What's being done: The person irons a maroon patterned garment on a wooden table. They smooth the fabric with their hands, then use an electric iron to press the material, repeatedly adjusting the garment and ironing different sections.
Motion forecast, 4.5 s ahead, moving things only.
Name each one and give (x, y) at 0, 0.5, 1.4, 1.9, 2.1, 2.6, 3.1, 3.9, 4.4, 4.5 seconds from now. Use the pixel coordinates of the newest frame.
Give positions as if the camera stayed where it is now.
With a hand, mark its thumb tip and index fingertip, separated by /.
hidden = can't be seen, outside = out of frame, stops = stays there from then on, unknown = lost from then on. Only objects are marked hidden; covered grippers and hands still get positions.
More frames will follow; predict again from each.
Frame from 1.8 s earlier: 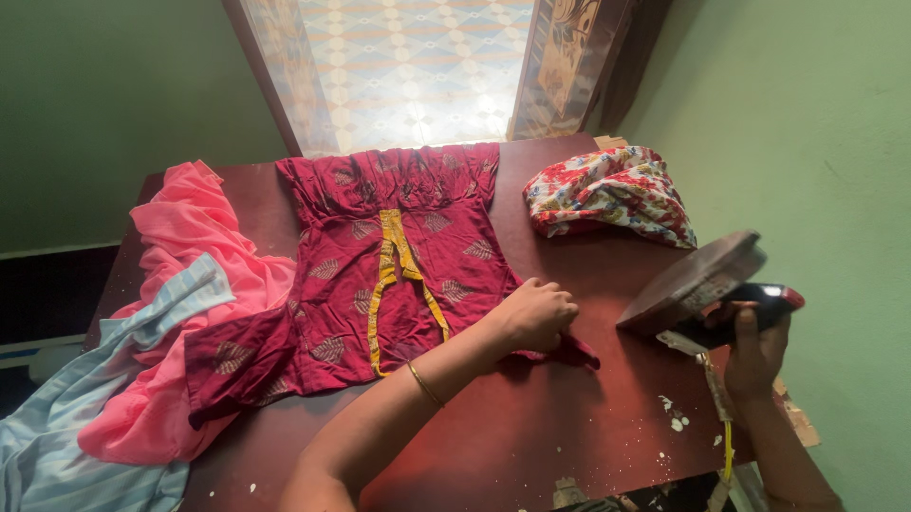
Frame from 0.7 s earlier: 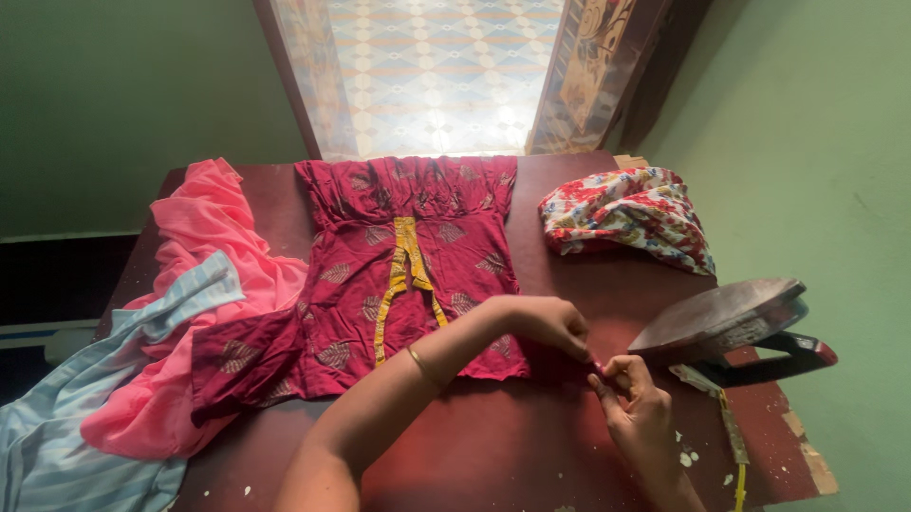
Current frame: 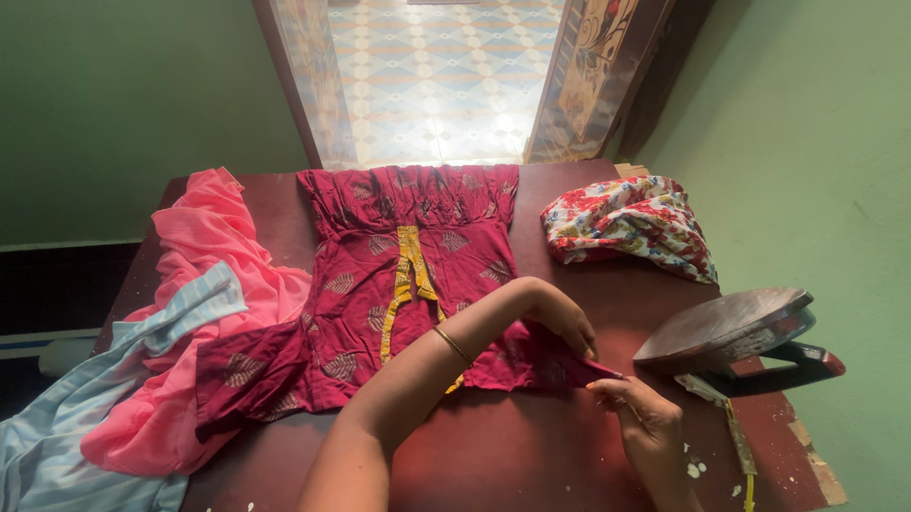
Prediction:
electric iron with black handle: (739, 343) (739, 343) (739, 343) (739, 343) (739, 343) (739, 343) (739, 343) (728, 340) (603, 304) (577, 302)
left hand: (588, 361)/(596, 368) (587, 370)/(603, 365) (599, 310)/(607, 304) (586, 355)/(613, 336) (597, 383)/(610, 323) (593, 382)/(617, 315) (555, 374)/(573, 345) (553, 372)/(554, 303) (468, 386)/(454, 304) (460, 388)/(445, 301)
right hand: (613, 395)/(593, 383) (611, 391)/(597, 379) (617, 395)/(599, 364) (613, 402)/(609, 371) (613, 405)/(617, 379) (571, 401)/(598, 359) (579, 412)/(609, 369) (752, 375)/(760, 367) (621, 298)/(637, 281) (598, 290)/(608, 279)

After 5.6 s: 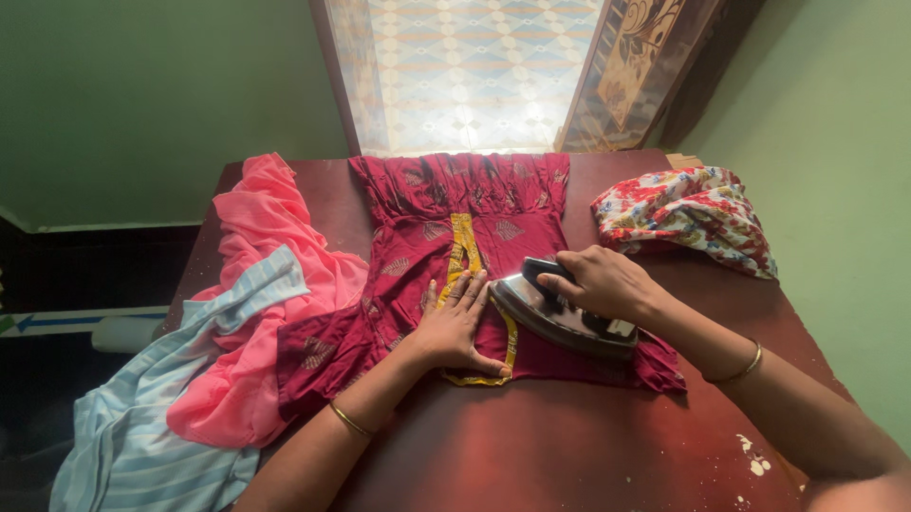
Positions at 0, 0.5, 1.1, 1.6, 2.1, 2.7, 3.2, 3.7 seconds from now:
electric iron with black handle: (567, 311) (596, 331) (625, 355) (650, 344) (678, 375) (645, 321) (524, 272) (519, 247)
right hand: (539, 279)/(568, 281) (569, 301)/(600, 300) (597, 329)/(612, 324) (624, 296)/(645, 307) (653, 341)/(658, 336) (626, 263)/(633, 270) (504, 221)/(513, 202) (497, 199)/(507, 179)

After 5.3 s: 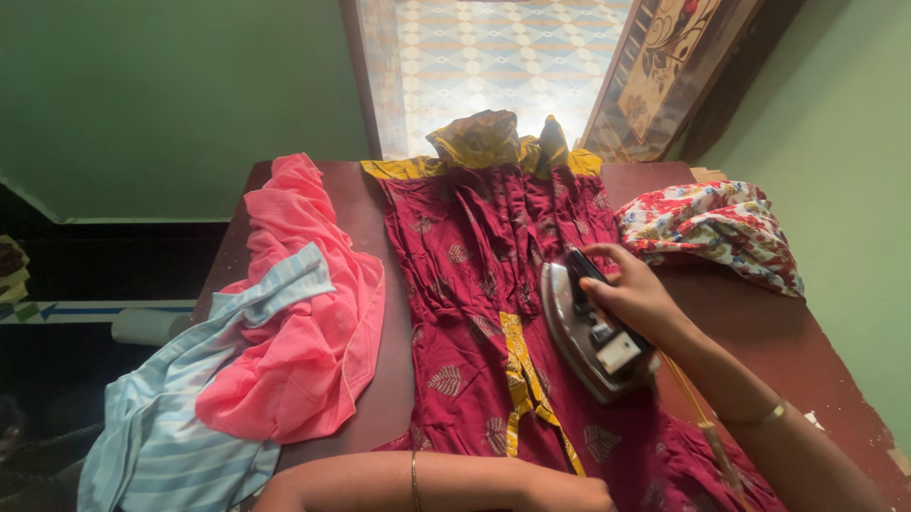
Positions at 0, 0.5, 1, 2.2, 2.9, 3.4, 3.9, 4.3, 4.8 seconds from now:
electric iron with black handle: (598, 327) (561, 242) (557, 221) (558, 224) (600, 313) (591, 241) (588, 258) (552, 349) (528, 300)
right hand: (583, 284)/(582, 254) (548, 197)/(555, 176) (544, 176)/(554, 160) (545, 189)/(549, 159) (596, 266)/(594, 233) (587, 196)/(591, 168) (582, 212)/(589, 185) (539, 315)/(528, 269) (501, 262)/(493, 233)

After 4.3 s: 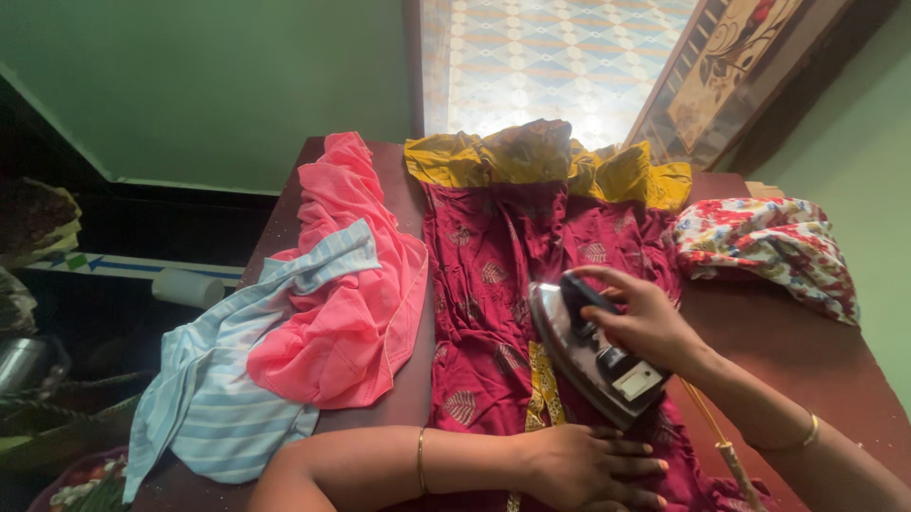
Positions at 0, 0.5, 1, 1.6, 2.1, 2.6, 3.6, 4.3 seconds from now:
electric iron with black handle: (598, 348) (574, 298) (565, 255) (554, 240) (552, 210) (578, 304) (564, 219) (597, 233)
left hand: outside/(661, 507) (612, 510)/(641, 504) (608, 504)/(647, 496) (607, 497)/(646, 490) (604, 499)/(644, 492) (615, 499)/(656, 494) (614, 489)/(654, 473) (544, 348)/(561, 311)
right hand: (588, 313)/(578, 267) (550, 257)/(543, 227) (543, 210)/(541, 185) (535, 193)/(544, 182) (536, 163)/(548, 156) (555, 257)/(557, 222) (552, 168)/(565, 163) (585, 190)/(594, 173)

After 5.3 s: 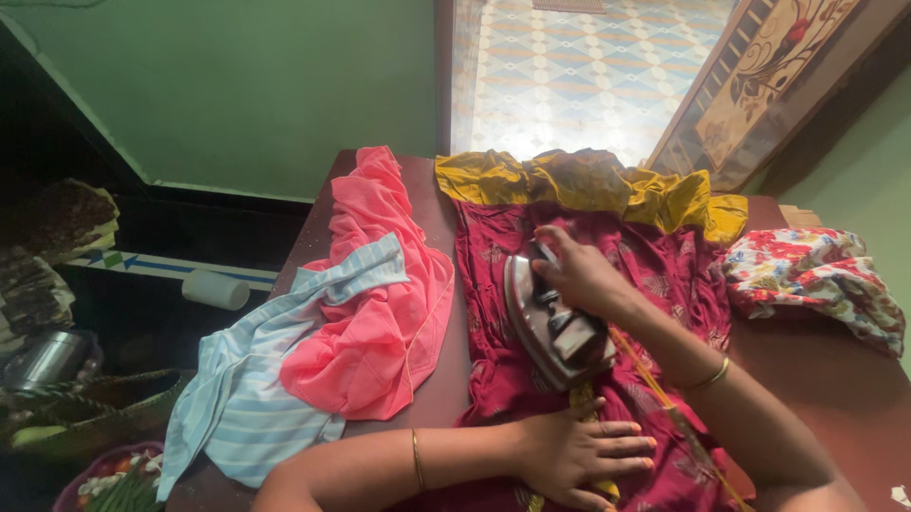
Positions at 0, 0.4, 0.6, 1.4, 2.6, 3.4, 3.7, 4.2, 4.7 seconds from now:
electric iron with black handle: (557, 321) (543, 291) (533, 254) (534, 273) (569, 324) (530, 298) (536, 292) (510, 271) (520, 262)
left hand: outside/(650, 466) (610, 488)/(656, 477) (608, 487)/(653, 477) (616, 501)/(655, 471) (607, 498)/(651, 488) (601, 503)/(645, 490) stops
right hand: (536, 266)/(540, 231) (522, 235)/(538, 200) (514, 198)/(532, 180) (518, 235)/(533, 205) (553, 308)/(533, 277) (502, 280)/(486, 254) (505, 271)/(491, 244) (478, 238)/(476, 217) (491, 222)/(497, 208)

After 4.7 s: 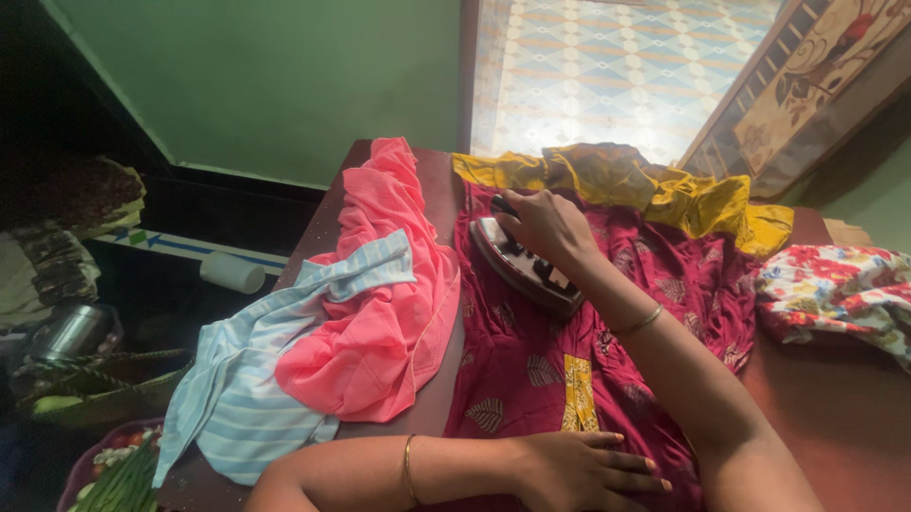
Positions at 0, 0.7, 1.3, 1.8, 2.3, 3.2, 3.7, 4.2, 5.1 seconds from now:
electric iron with black handle: (527, 262) (514, 227) (641, 363) (609, 312) (571, 270) (573, 265) (582, 246) (771, 342) (826, 347)
maroon patterned dress with yellow trim: (578, 363) (578, 363) (578, 363) (578, 363) (578, 363) (578, 363) (578, 363) (578, 372) (547, 384)
left hand: outside outside outside outside (612, 478)/(645, 450) (598, 485)/(638, 450) (600, 489)/(634, 450) (624, 272)/(631, 229) (590, 292)/(598, 267)
right hand: (498, 217)/(506, 202) (502, 181)/(502, 168) (614, 315)/(614, 268) (587, 264)/(584, 228) (547, 221)/(549, 195) (549, 216)/(552, 194) (592, 203)/(600, 173) (816, 294)/(826, 250) (899, 291)/outside

